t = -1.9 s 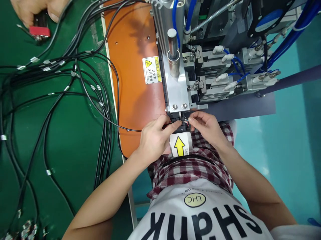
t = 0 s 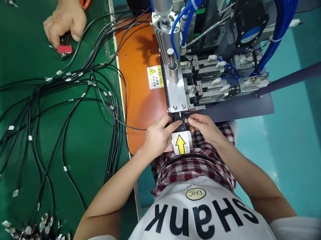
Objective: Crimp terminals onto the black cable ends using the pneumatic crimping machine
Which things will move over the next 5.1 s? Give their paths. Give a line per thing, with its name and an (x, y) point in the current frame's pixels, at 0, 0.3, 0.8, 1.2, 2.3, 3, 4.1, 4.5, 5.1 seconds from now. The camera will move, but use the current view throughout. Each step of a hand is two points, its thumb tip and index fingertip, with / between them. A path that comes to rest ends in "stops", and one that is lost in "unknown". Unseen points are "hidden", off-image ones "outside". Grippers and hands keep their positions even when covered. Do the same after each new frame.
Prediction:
right hand: (187, 118)/(188, 124) (187, 119)/(188, 123) (191, 123)/(189, 126) (192, 124)/(191, 126) (188, 119)/(189, 120) (193, 117)/(190, 118) (194, 120)/(190, 118) (189, 118)/(190, 122) (189, 121)/(190, 127)

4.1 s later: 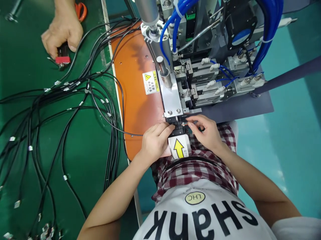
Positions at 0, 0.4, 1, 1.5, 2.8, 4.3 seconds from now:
black cable: (108, 122) (108, 122) (111, 121) (114, 124) (119, 129) (119, 129)
black cable: (123, 98) (123, 98) (123, 98) (123, 98) (123, 98) (108, 125)
left hand: (169, 132)/(175, 128) (169, 132)/(174, 129) (167, 136)/(173, 131) (175, 141)/(183, 132) (156, 158)/(163, 145) (174, 191)/(181, 181)
right hand: (190, 124)/(187, 122) (185, 123)/(186, 126) (184, 126)/(187, 131) (194, 133)/(191, 132) (187, 134)/(187, 129) (192, 180)/(182, 171)

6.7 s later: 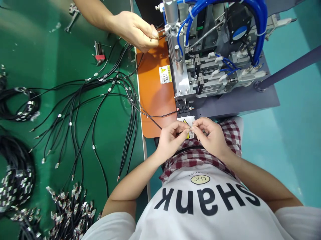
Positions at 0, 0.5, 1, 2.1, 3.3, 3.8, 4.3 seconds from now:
left hand: (191, 131)/(190, 130) (188, 128)/(186, 127) (187, 125)/(185, 127) (188, 127)/(187, 129) stops

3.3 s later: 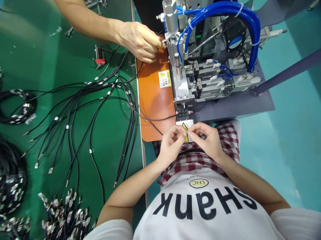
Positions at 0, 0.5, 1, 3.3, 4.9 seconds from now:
black cable: (138, 107) (139, 108) (139, 109) (130, 120) (136, 136)
left hand: (188, 132)/(186, 134) (189, 134)/(187, 135) (189, 134)/(187, 135) (117, 171)/(125, 153) (147, 182)/(155, 169)

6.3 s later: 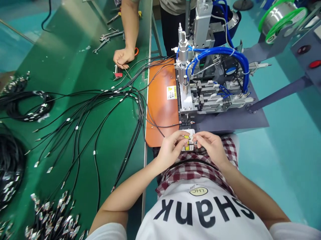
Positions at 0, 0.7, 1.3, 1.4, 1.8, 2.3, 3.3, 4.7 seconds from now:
small metal terminal: (194, 139) (194, 136) (191, 140) (191, 140) (188, 139) (187, 140) (187, 140) (189, 142)
left hand: (188, 140)/(189, 137) (187, 140)/(186, 134) (187, 141)/(186, 135) (187, 140)/(186, 135) (187, 139)/(186, 136) (188, 141)/(187, 140) (187, 141)/(186, 142) (186, 143)/(187, 146)
right hand: (196, 138)/(193, 138) (193, 136)/(193, 137) (191, 139)/(191, 138) (190, 141)/(191, 139) (189, 141)/(189, 141) (188, 141)/(189, 143) (190, 142)/(188, 141) (194, 140)/(194, 144)

